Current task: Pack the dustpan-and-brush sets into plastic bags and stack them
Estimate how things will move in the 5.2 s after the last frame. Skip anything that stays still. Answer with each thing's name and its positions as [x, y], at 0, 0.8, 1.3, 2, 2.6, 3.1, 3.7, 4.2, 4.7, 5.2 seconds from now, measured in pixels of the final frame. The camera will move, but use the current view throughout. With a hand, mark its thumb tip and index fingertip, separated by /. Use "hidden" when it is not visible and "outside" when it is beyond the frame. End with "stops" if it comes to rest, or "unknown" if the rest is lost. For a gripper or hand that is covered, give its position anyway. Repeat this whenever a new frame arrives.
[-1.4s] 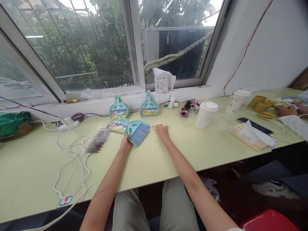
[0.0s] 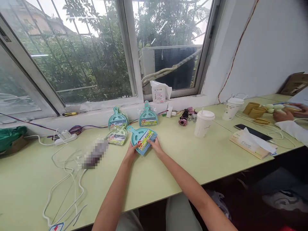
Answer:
teal dustpan-and-brush set: [143, 139] [149, 137] [153, 135] [147, 143] [143, 141] [148, 136] [147, 136] [146, 137] [145, 137] [143, 138]
colorful paper label: [145, 141] [152, 137] [156, 135] [150, 141] [146, 140] [151, 137] [149, 137] [148, 138] [146, 139] [145, 141]
clear plastic bag: [99, 148] [100, 148] [118, 141] [121, 139] [128, 136] [145, 135] [147, 138] [146, 139] [145, 140] [143, 141]
left hand: [142, 143]/[138, 138] [109, 144]/[113, 142] [124, 146]/[125, 143] [123, 143]/[124, 144] [130, 140]/[121, 136] [143, 142]/[143, 139] [141, 142]/[142, 138] [141, 143]/[139, 140] [141, 144]/[138, 140] [140, 145]/[136, 141]
right hand: [147, 139]/[152, 134] [152, 138]/[156, 136] [155, 137]/[159, 134] [151, 141]/[153, 137] [147, 142]/[149, 140] [151, 138]/[153, 136] [150, 138]/[153, 136] [150, 139]/[153, 137] [148, 141]/[151, 138] [147, 142]/[150, 140]

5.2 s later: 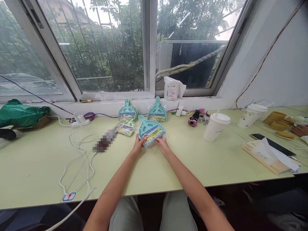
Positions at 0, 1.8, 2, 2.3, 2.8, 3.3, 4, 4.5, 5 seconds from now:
teal dustpan-and-brush set: [151, 132] [150, 134] [154, 127] [156, 117] [156, 110] stops
colorful paper label: [152, 135] [152, 139] [155, 133] [157, 124] [157, 117] [157, 118] stops
clear plastic bag: [151, 135] [150, 135] [154, 129] [156, 118] [156, 111] stops
light green dustpan: [126, 128] [126, 128] [126, 128] [126, 128] [126, 128] [126, 128] [125, 126] [135, 133] [145, 133]
green brush with gray bristles: [126, 128] [126, 128] [126, 128] [126, 128] [126, 128] [126, 128] [125, 126] [136, 133] [145, 132]
colorful paper label: [125, 131] [125, 131] [125, 131] [125, 131] [125, 131] [125, 131] [122, 130] [136, 138] [145, 137]
clear plastic bag: [126, 129] [126, 129] [126, 129] [126, 129] [126, 129] [126, 129] [125, 127] [135, 134] [145, 134]
left hand: [147, 138]/[143, 133] [144, 138]/[146, 135] [148, 134]/[147, 133] [150, 125]/[148, 121] [151, 117]/[148, 114] [149, 116]/[146, 114] [132, 133]/[130, 128] [134, 133]/[135, 130] [135, 135]/[133, 131]
right hand: [154, 137]/[157, 134] [159, 136]/[162, 129] [162, 131]/[163, 130] [164, 122]/[165, 118] [163, 116]/[168, 111] [164, 115]/[170, 111] [159, 121]/[157, 115] [158, 120]/[156, 114] [156, 122]/[156, 116]

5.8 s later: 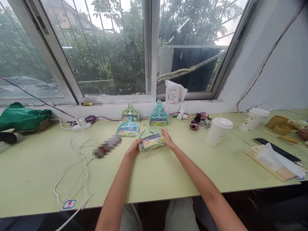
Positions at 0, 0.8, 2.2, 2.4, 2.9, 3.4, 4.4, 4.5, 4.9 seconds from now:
light green dustpan: [151, 139] [147, 137] [147, 135] [147, 135] [145, 134] [149, 133] [151, 137] [151, 141] [157, 137]
green brush with gray bristles: [151, 137] [147, 136] [147, 135] [147, 134] [145, 133] [149, 132] [151, 136] [152, 141] [158, 136]
colorful paper label: [152, 143] [149, 139] [149, 139] [148, 138] [148, 137] [152, 138] [157, 139] [157, 142] [163, 138]
clear plastic bag: [151, 141] [147, 139] [148, 139] [148, 138] [147, 137] [149, 135] [136, 133] [133, 135] [126, 134]
left hand: [143, 139]/[144, 138] [141, 137]/[139, 134] [141, 137]/[138, 132] [141, 136]/[138, 132] [143, 136]/[138, 131] [147, 141]/[144, 135] [127, 131]/[128, 128] [130, 133]/[129, 129] [117, 135]/[117, 135]
right hand: [162, 131]/[161, 127] [162, 121]/[155, 116] [159, 121]/[153, 116] [159, 121]/[153, 117] [154, 128]/[152, 128] [156, 137]/[157, 138] [158, 139]/[158, 135] [158, 141]/[158, 137] [164, 138]/[164, 135]

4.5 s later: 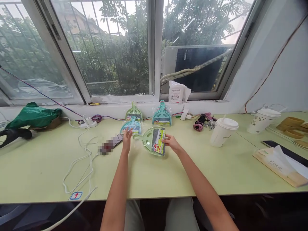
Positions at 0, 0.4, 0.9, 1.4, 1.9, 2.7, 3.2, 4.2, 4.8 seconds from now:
light green dustpan: [154, 141] [160, 136] [159, 136] [156, 137] [153, 138] [151, 140] [151, 146] [165, 145] [166, 144]
green brush with gray bristles: [154, 140] [160, 136] [159, 136] [156, 136] [154, 138] [172, 135] [175, 149] [165, 144] [166, 144]
colorful paper label: [159, 141] [165, 137] [163, 138] [160, 139] [186, 138] [189, 137] stops
clear plastic bag: [136, 133] [130, 133] [111, 138] [118, 140] stops
left hand: [133, 131]/[133, 128] [121, 134]/[121, 134] [113, 135]/[104, 134] [149, 138]/[150, 136] [144, 134]/[146, 133] [144, 135]/[144, 133] [142, 137]/[142, 141] [151, 145]/[156, 144] [152, 144]/[157, 139]
right hand: [160, 140]/[160, 136] [167, 138]/[167, 135] [165, 138]/[165, 136] [161, 139]/[162, 137] [187, 134]/[179, 134] [170, 130]/[166, 133] [172, 140]/[175, 140] [159, 144]/[158, 144] [160, 144]/[160, 143]

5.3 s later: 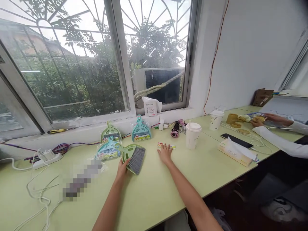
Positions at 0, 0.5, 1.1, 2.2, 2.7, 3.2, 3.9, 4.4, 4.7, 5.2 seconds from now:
light green dustpan: [133, 158] [129, 159] [135, 158] [135, 157] [141, 154] [148, 149] [145, 153] [143, 160] [143, 161] [141, 159]
green brush with gray bristles: [134, 158] [130, 159] [135, 158] [135, 157] [141, 153] [148, 148] [145, 153] [143, 160] [143, 161] [141, 159]
colorful paper label: [167, 147] [152, 155] [136, 161] [138, 160] [143, 157] [149, 151] [147, 156] [145, 161] [146, 162] [143, 161]
clear plastic bag: [90, 173] [90, 173] [90, 173] [90, 173] [93, 168] [113, 154] [116, 157] [116, 155] [114, 158] [114, 154]
left hand: [131, 158]/[127, 155] [127, 160]/[123, 156] [135, 160]/[131, 154] [137, 163]/[133, 156] [109, 167]/[106, 161] [111, 164]/[117, 164] [116, 168]/[123, 165] [120, 165]/[122, 161] [120, 165]/[121, 165] [118, 160]/[120, 158]
right hand: [158, 148]/[160, 144] [153, 155]/[149, 152] [134, 164]/[135, 153] [144, 153]/[147, 149] [146, 154]/[148, 152] [152, 149]/[155, 148] [149, 152]/[152, 150] [147, 156]/[149, 153] stops

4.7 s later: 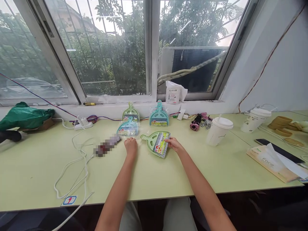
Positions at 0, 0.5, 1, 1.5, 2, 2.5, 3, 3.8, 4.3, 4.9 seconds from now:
light green dustpan: [158, 143] [156, 141] [155, 140] [155, 135] [155, 134] [155, 134] [149, 136] [151, 140] [150, 139] [153, 137]
green brush with gray bristles: [158, 143] [156, 141] [155, 140] [155, 135] [155, 134] [155, 133] [149, 136] [151, 140] [150, 139] [153, 136]
colorful paper label: [162, 144] [159, 143] [157, 143] [158, 138] [158, 138] [157, 138] [150, 138] [151, 141] [150, 141] [154, 139]
clear plastic bag: [133, 134] [134, 131] [140, 130] [145, 130] [153, 133] [155, 138] [150, 138] [151, 141] [150, 140] [154, 138]
left hand: [136, 141]/[137, 142] [136, 137]/[137, 136] [142, 137]/[145, 137] [140, 133]/[135, 129] [153, 140]/[152, 135] [152, 141]/[149, 136] [145, 141]/[145, 138] [146, 141]/[148, 139] [144, 139]/[146, 139] [150, 145]/[148, 137]
right hand: [163, 141]/[164, 138] [162, 139]/[163, 137] [159, 139]/[161, 138] [161, 137]/[163, 135] [161, 136]/[163, 135] [161, 135]/[160, 137] [161, 139]/[158, 138] [157, 148]/[156, 142] [159, 141]/[156, 140] [162, 139]/[167, 129]

